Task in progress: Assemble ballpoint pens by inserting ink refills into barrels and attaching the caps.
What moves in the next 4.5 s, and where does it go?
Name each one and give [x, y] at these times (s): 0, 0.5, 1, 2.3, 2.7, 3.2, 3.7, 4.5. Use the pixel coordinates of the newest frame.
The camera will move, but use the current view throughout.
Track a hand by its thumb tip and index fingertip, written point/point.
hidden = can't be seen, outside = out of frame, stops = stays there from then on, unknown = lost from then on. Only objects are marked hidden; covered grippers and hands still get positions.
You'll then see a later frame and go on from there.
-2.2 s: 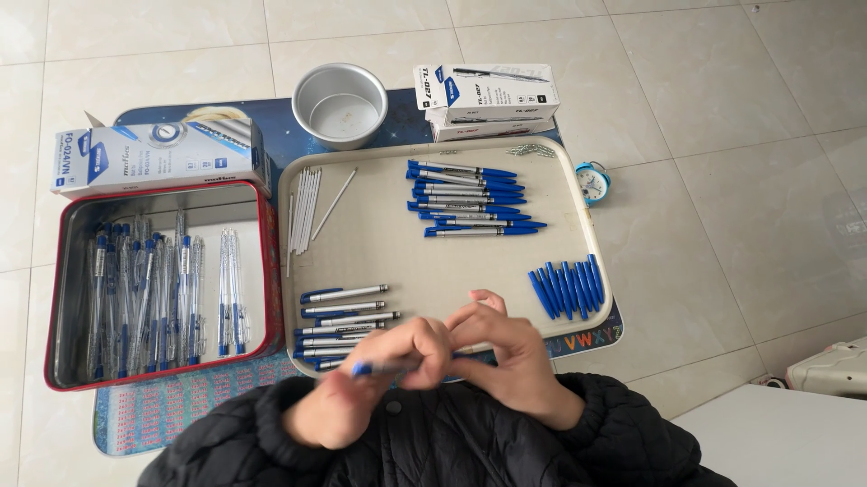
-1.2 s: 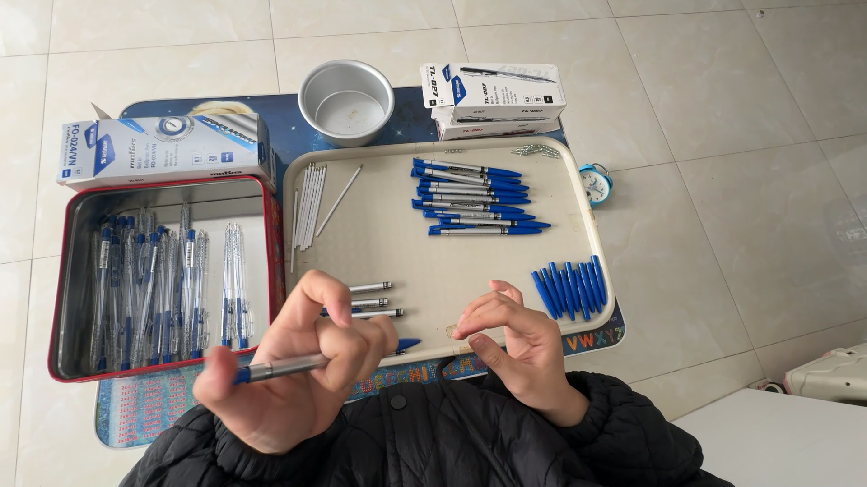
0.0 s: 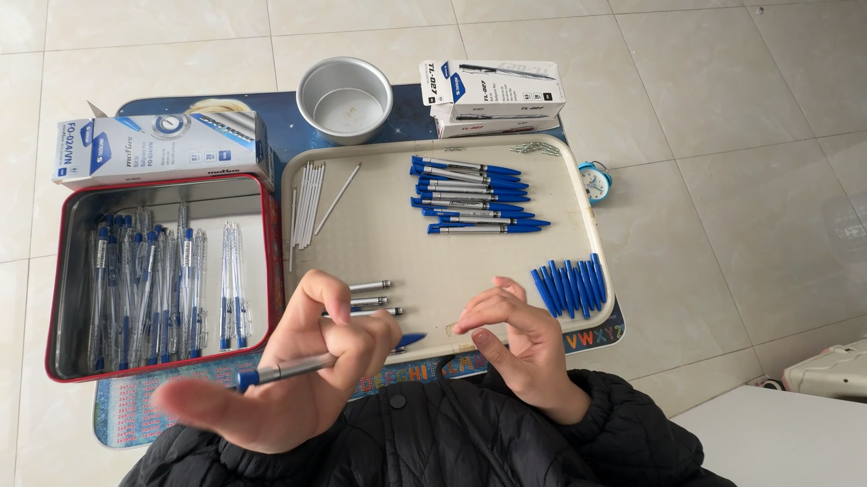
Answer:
blue and silver ballpoint pen: [329, 360] [370, 349] [462, 230] hidden [482, 239] stops
white ink refill: [337, 199] [337, 199] [337, 199] [321, 229] [325, 248] [332, 287] [315, 294] [346, 339]
left hand: [169, 408]/[340, 339] [276, 345]/[343, 371] [238, 367]/[301, 251] [247, 339]/[286, 321] [385, 308]/[389, 299] [335, 284]/[344, 285] [338, 288]/[342, 292] [375, 318]/[374, 312]
right hand: [470, 331]/[464, 338] [438, 363]/[429, 323] [500, 249]/[493, 235] [372, 175]/[377, 206] [412, 283]/[427, 310] [463, 157]/[457, 158] [466, 153]/[456, 157] [476, 299]/[469, 292]

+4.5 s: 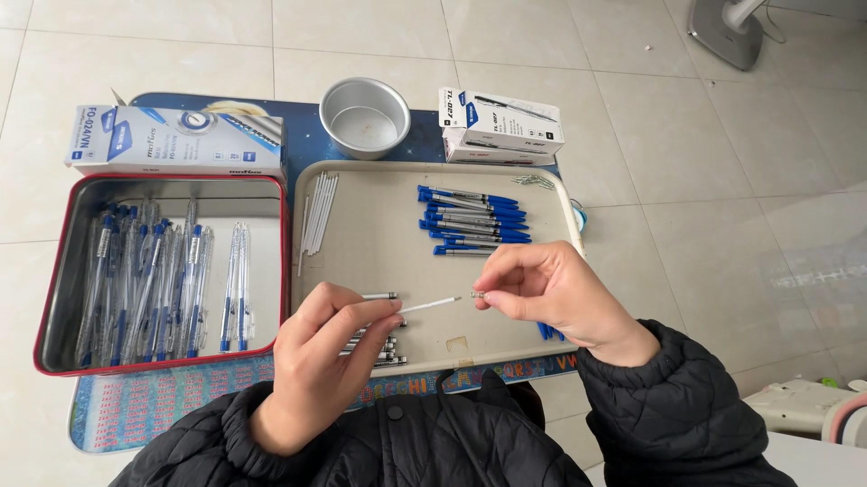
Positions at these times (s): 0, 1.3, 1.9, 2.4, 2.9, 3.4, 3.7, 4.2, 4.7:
white ink refill: [413, 308] [453, 294] [445, 313] [459, 326] [451, 297] [461, 294] [460, 295] [463, 296] hidden
small metal spring: [477, 295] [450, 294] [460, 317] hidden hidden hidden hidden hidden hidden
blue pen grip cap: hidden [538, 314] [496, 331] [469, 332] [462, 310] [477, 301] [477, 303] [478, 303] [464, 318]
silver pen barrel with blue clip: [370, 308] [370, 308] [370, 308] [370, 308] [370, 308] [372, 285] [387, 291] [386, 292] [420, 316]
left hand: [392, 313]/[392, 306] [401, 306]/[408, 303] [419, 320]/[419, 317] [444, 337]/[435, 327] [376, 296]/[369, 294] [360, 286]/[361, 282] [357, 297]/[376, 294] [374, 293]/[376, 294] [421, 320]/[413, 321]
right hand: [486, 301]/[480, 294] [525, 316]/[536, 308] [490, 329]/[500, 328] [465, 332]/[466, 323] [455, 317]/[453, 303] [468, 306]/[464, 295] [466, 307]/[462, 295] [468, 308]/[461, 298] [446, 329]/[444, 311]

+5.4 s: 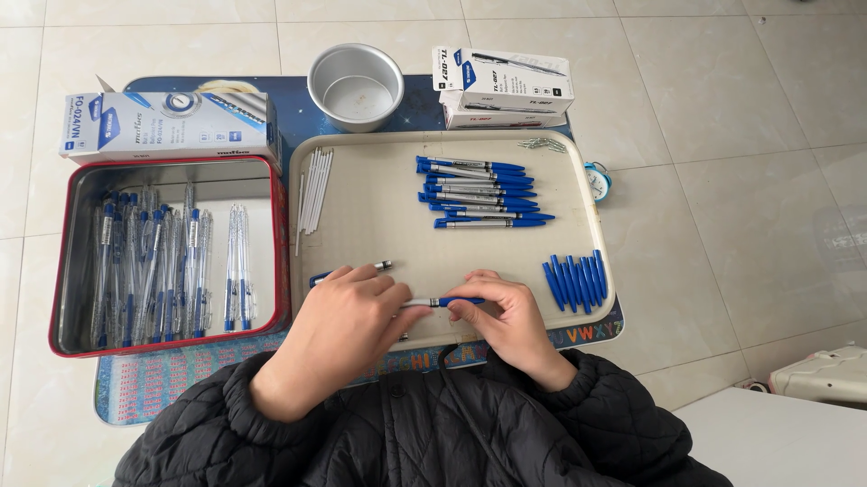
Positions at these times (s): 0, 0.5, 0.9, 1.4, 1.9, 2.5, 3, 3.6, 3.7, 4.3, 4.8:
blue pen grip cap: [463, 300] [463, 300] [462, 299] [467, 304] [439, 304] [380, 305] [381, 304] [398, 306] [422, 310] [513, 183] hidden
silver pen barrel with blue clip: [413, 302] [413, 306] [406, 305] [413, 308] [397, 306] [249, 317] [259, 317] [293, 316] [337, 325] [470, 184] hidden
left hand: [427, 312]/[389, 316] [425, 317]/[384, 320] [426, 317]/[411, 283] [423, 314]/[392, 322] [383, 305]/[435, 335] [150, 308]/[305, 297] [193, 305]/[297, 294] [242, 309]/[317, 334] [302, 321]/[344, 346] [265, 345]/[294, 250] [330, 283]/[344, 277]
right hand: [448, 305]/[442, 303] [447, 307]/[443, 298] [446, 305]/[443, 298] [456, 301]/[455, 318] [444, 339]/[446, 330] [451, 330]/[443, 312] [452, 325]/[444, 312] [442, 326]/[440, 298] [427, 336]/[425, 293] [516, 191]/[507, 184] [509, 195]/[500, 179]

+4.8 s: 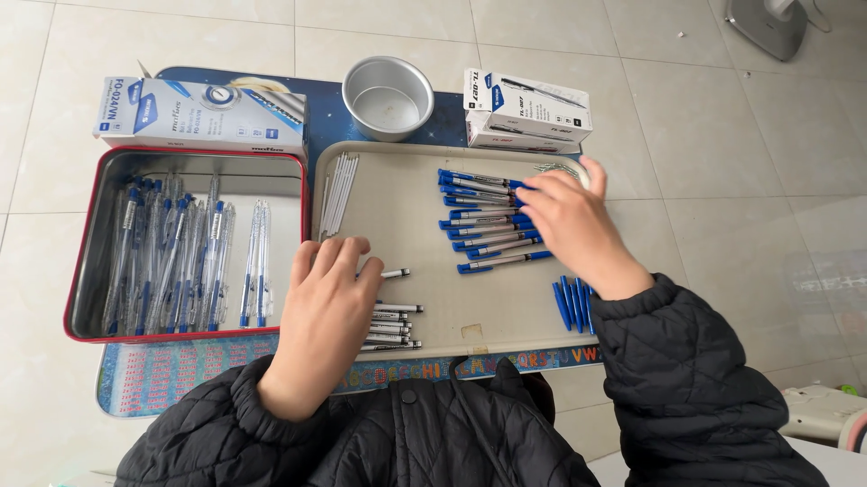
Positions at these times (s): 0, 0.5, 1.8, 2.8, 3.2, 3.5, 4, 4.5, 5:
white ink refill: hidden hidden hidden [363, 205] [489, 310] [493, 314] [490, 310] [468, 328] [466, 319]
small metal spring: hidden hidden hidden [599, 219] [552, 293] [542, 296] [533, 300] [497, 326] [495, 317]
blue pen grip cap: hidden hidden hidden hidden hidden hidden hidden [577, 298] [551, 320]
left hand: [351, 281]/[365, 276] [336, 243]/[344, 245] [325, 243]/[337, 246] [348, 217]/[359, 208] [420, 321]/[434, 327] [431, 318]/[443, 327] [443, 314]/[453, 325] [462, 331]/[458, 325] [455, 322]/[453, 319]
right hand: [524, 212]/[516, 196] [585, 185]/[579, 178] [575, 187]/[571, 184] [604, 205]/[598, 198] [559, 297]/[551, 291] [550, 299]/[542, 292] [542, 306]/[533, 296] [515, 334]/[515, 317] [534, 315]/[538, 315]

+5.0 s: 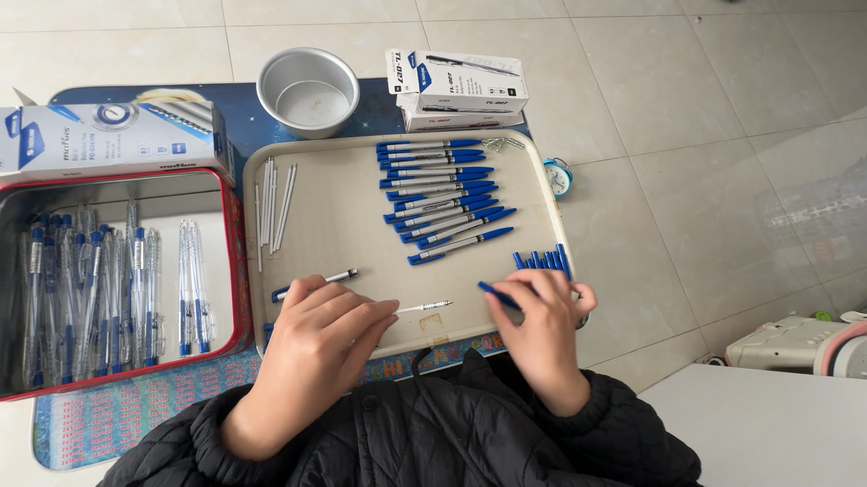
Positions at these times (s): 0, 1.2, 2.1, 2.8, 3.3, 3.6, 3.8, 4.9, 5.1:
white ink refill: [404, 311] hidden [430, 289] [411, 312] hidden hidden hidden hidden hidden
blue pen grip cap: [500, 296] [441, 323] [467, 295] [445, 315] [424, 329] [440, 324] [437, 321] stops
silver pen barrel with blue clip: hidden hidden [378, 298] [386, 314] [404, 330] [409, 325] [406, 323] hidden hidden
left hand: [392, 315]/[390, 313] [374, 359]/[364, 306] [387, 305]/[382, 298] [381, 315]/[383, 316] [408, 332]/[405, 324] [405, 327]/[404, 326] [395, 321]/[403, 320] stops
right hand: [487, 293]/[491, 292] [446, 332]/[439, 314] [459, 298]/[453, 287] [434, 324]/[431, 304] [422, 334]/[420, 320] [429, 333]/[419, 296] [430, 328]/[430, 317] [421, 332]/[419, 298] [425, 337]/[413, 301]

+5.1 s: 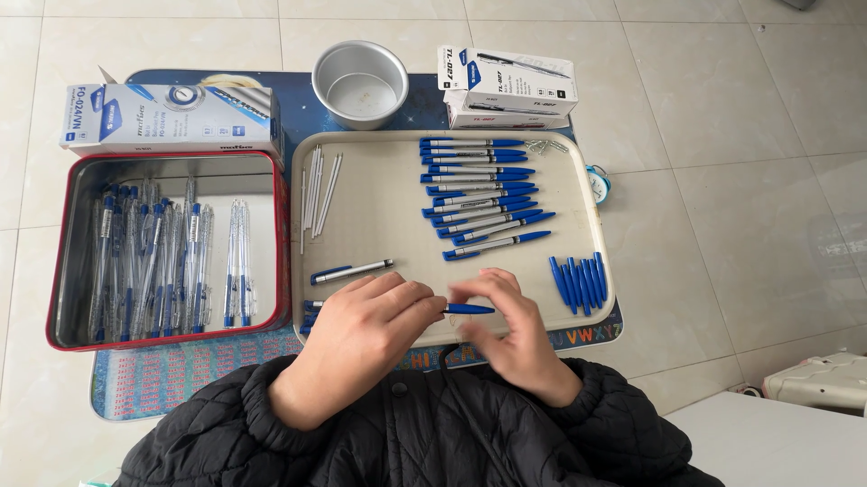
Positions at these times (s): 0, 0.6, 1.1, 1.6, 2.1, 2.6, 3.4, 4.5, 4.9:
blue pen grip cap: [469, 310] [467, 325] [423, 331] [411, 317] [415, 317] [515, 192] hidden hidden hidden
silver pen barrel with blue clip: hidden [393, 343] [315, 352] [300, 344] [300, 365] [460, 196] hidden hidden hidden
white ink refill: hidden hidden hidden hidden hidden hidden hidden [339, 252] [416, 264]
left hand: [432, 309]/[440, 304] [330, 381]/[433, 293] [269, 361]/[359, 325] [253, 358]/[341, 319] [217, 398]/[364, 334] [233, 369]/[259, 243] [292, 328]/[309, 286] [342, 292]/[335, 274] [383, 281]/[381, 276]
right hand: [459, 326]/[449, 291] [463, 336]/[444, 324] [453, 333]/[444, 318] [459, 318]/[450, 312] [419, 345]/[411, 310] [508, 202]/[497, 190] [452, 203]/[445, 188] [352, 216]/[359, 239] [484, 224]/[474, 227]

